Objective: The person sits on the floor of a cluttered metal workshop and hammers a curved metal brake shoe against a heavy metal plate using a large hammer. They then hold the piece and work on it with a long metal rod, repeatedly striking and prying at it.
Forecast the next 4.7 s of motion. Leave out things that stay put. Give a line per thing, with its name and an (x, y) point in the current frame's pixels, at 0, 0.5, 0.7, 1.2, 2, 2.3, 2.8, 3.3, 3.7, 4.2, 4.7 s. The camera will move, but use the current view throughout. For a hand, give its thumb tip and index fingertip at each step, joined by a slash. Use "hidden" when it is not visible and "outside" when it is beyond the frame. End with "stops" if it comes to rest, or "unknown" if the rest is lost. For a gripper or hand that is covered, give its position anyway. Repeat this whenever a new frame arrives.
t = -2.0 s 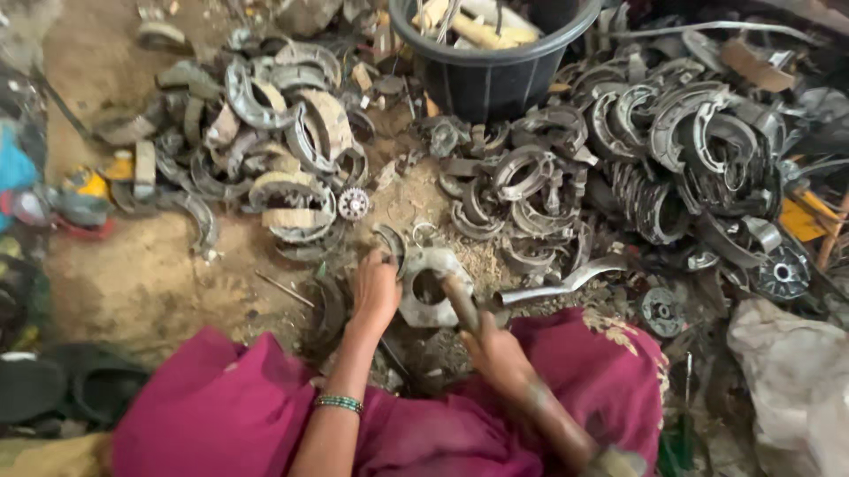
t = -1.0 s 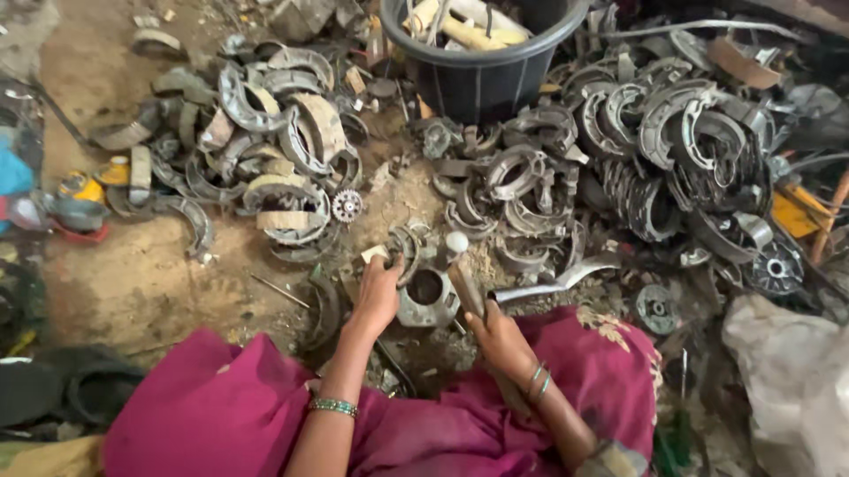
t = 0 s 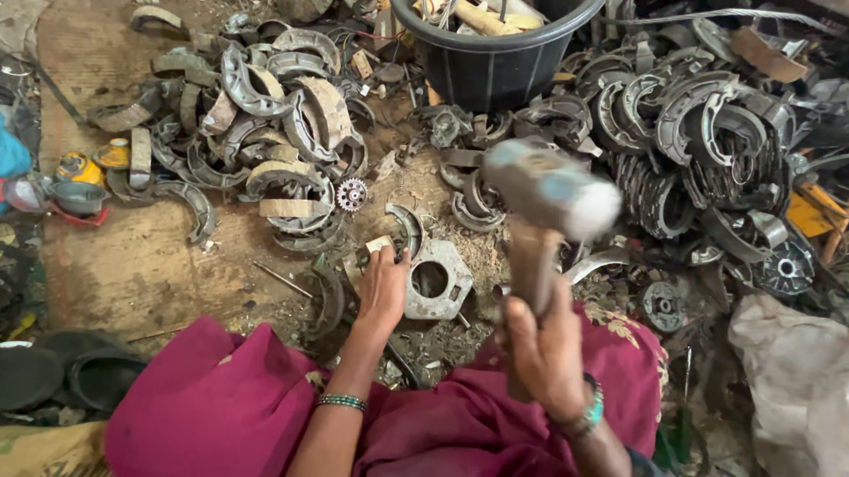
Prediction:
large hammer with wooden handle: (540, 225) (502, 247) (590, 221) (490, 242) (583, 212) (466, 249) (585, 206) (470, 258) (478, 266) (535, 231) (469, 257)
curved metal brake shoe: (410, 228) (408, 229) (408, 226) (409, 230) (408, 233) (409, 232) (408, 240) (413, 260) (417, 260) (414, 252) (412, 252)
left hand: (407, 256)/(393, 257) (407, 255)/(393, 257) (410, 254)/(394, 255) (405, 255)/(390, 254) (404, 265)/(399, 263) (399, 263)/(391, 261) (395, 270)/(383, 270) (394, 276)/(389, 273) (407, 297)/(411, 268) (403, 269)/(390, 273) (401, 274)/(387, 281)
right hand: (516, 306)/(525, 289) (504, 312)/(507, 298) (534, 300)/(543, 279) (495, 308)/(503, 287) (537, 283)/(546, 265) (473, 299)/(488, 292) (542, 281)/(558, 256) (468, 305)/(475, 292) (480, 306)/(491, 295) (516, 299)/(526, 280) (470, 307)/(483, 294)

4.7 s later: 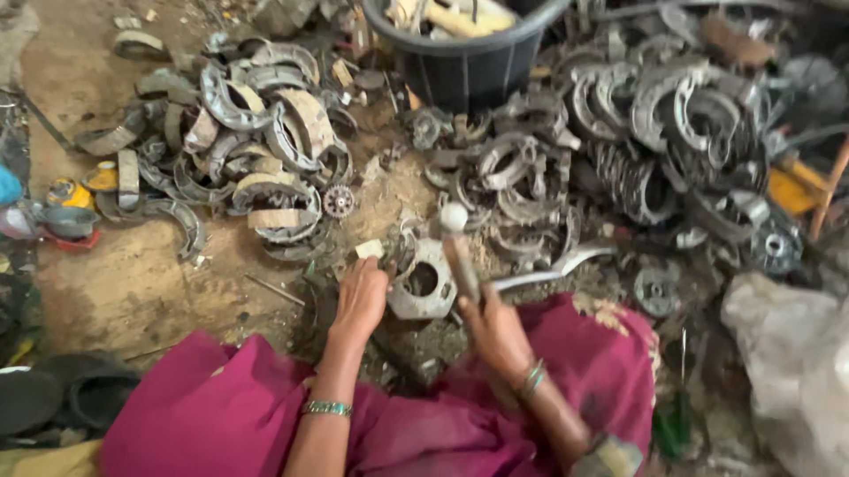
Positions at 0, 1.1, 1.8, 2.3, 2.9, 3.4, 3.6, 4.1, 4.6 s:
large hammer with wooden handle: (458, 252) (535, 215) (500, 231) (694, 338) (660, 403) stops
long curved metal blade tool: (557, 269) (557, 269) (557, 269) (557, 269) (557, 269) (557, 269) (547, 264) (567, 269) (528, 249)
left hand: (394, 274)/(381, 282) (392, 271)/(389, 270) (392, 289)/(394, 267) (398, 294)/(394, 258) (401, 269)/(395, 240) stops
right hand: (462, 301)/(475, 288) (497, 278)/(517, 257) (497, 284)/(502, 267) (686, 337)/(665, 348) (698, 329)/(700, 308) (517, 285)/(503, 283) (527, 265)/(510, 263) (574, 279)/(555, 289) (523, 338)/(497, 311)

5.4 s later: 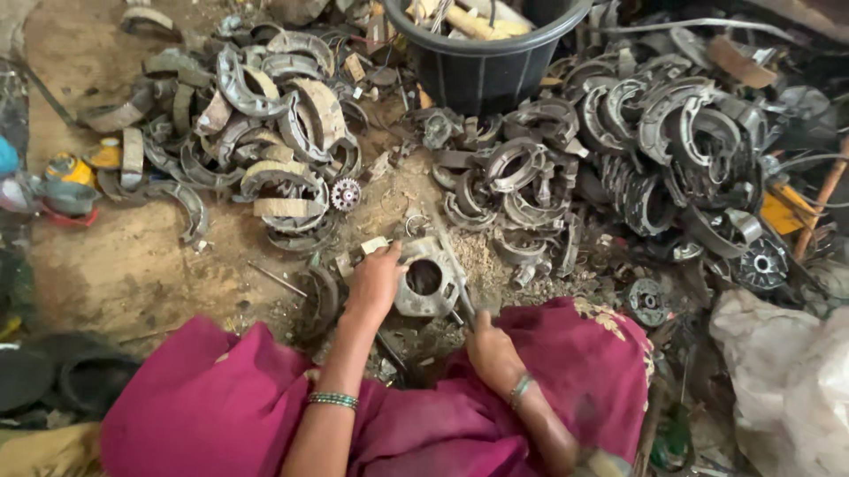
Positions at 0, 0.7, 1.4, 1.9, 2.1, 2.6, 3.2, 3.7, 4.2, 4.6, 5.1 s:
long curved metal blade tool: (455, 272) (468, 259) (482, 230) (459, 260) (574, 187) (475, 239) (465, 242) (445, 250) (676, 224) (514, 182) (489, 246)
right hand: (471, 320)/(481, 303) (475, 318)/(481, 316) (491, 315)/(501, 298) (471, 310)/(475, 310) (538, 298)/(527, 304) (489, 310)/(489, 316) (476, 308)/(487, 309) (477, 299)/(483, 300) (527, 294)/(526, 291) (509, 296)/(506, 299) (488, 309)/(491, 318)

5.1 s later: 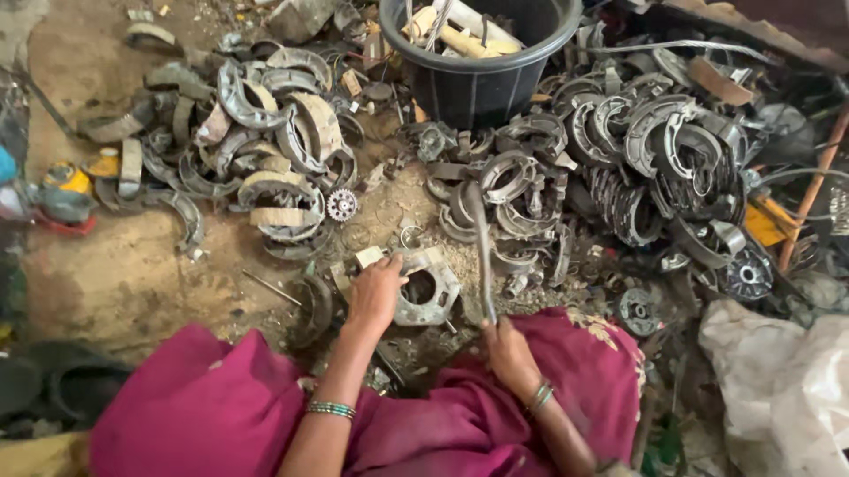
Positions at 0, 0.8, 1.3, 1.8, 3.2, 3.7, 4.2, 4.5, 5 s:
long curved metal blade tool: (483, 254) (496, 208) (482, 250) (437, 266) (460, 253) (437, 263) (642, 235) (498, 216) (456, 269)
right hand: (482, 316)/(485, 325) (498, 312)/(490, 313) (485, 317)/(486, 328) (471, 326)/(480, 317) (478, 324)/(479, 319) (461, 319)/(466, 313) (513, 312)/(505, 306) (502, 312)/(498, 310) (470, 317)/(475, 318)

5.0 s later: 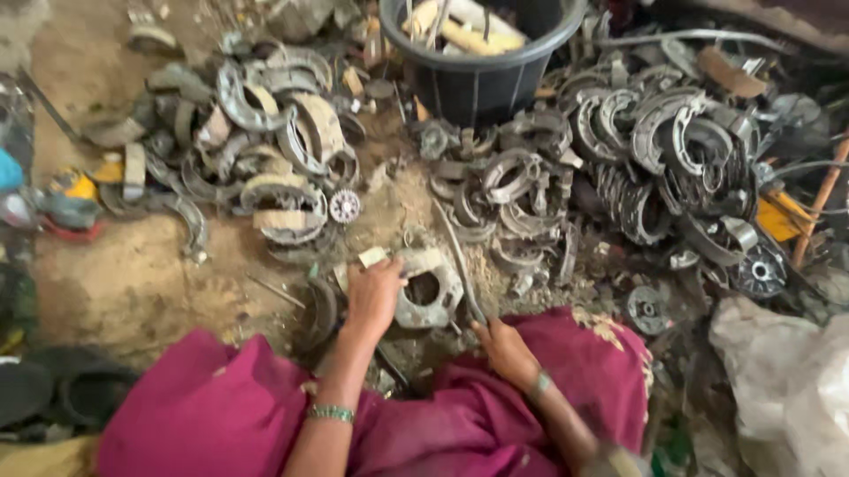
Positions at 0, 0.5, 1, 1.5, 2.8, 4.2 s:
curved metal brake shoe: (417, 262) (420, 264) (420, 262) (420, 262) (384, 236) (404, 253)
long curved metal blade tool: (462, 268) (511, 207) (695, 250) (562, 179) (454, 269) (454, 269)
left hand: (400, 278)/(401, 260) (401, 280)/(402, 261) (410, 282)/(405, 261) (407, 278)/(404, 260) (374, 247)/(376, 232) (386, 247)/(379, 257)
right hand: (476, 316)/(481, 316) (501, 306)/(498, 299) (557, 314)/(543, 304) (525, 306)/(515, 312) (470, 325)/(476, 336) (467, 329)/(479, 335)

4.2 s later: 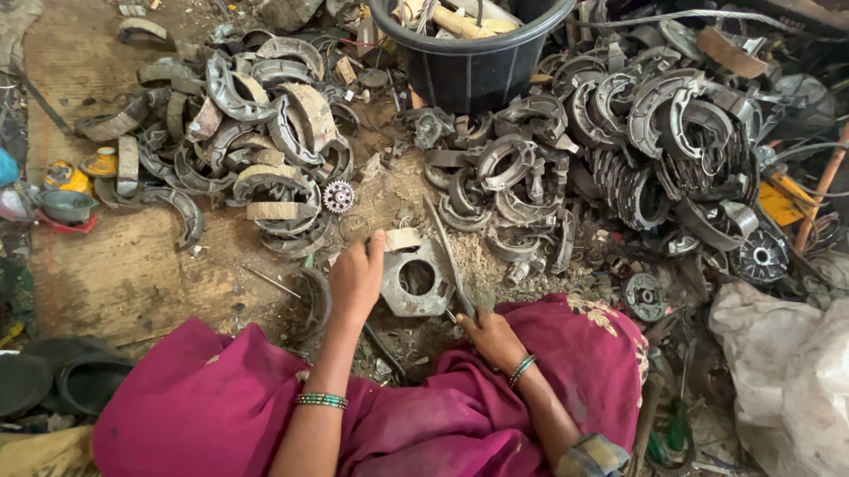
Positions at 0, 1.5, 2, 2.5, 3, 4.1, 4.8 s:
curved metal brake shoe: (397, 240) (409, 253) (408, 254) (406, 254) (407, 255) (401, 252) (409, 256)
long curved metal blade tool: (448, 256) (650, 225) (670, 213) (560, 197) (458, 206) (469, 235) (559, 195)
left hand: (378, 234)/(372, 244) (395, 245)/(392, 258) (398, 247)/(393, 260) (396, 247)/(389, 263) (398, 251)/(393, 266) (386, 243)/(382, 258) (399, 247)/(390, 266)
right hand: (462, 315)/(473, 321) (509, 313)/(502, 317) (510, 317)/(502, 315) (515, 316)/(506, 317) (475, 317)/(480, 315) (480, 318)/(483, 325) (511, 306)/(506, 309)

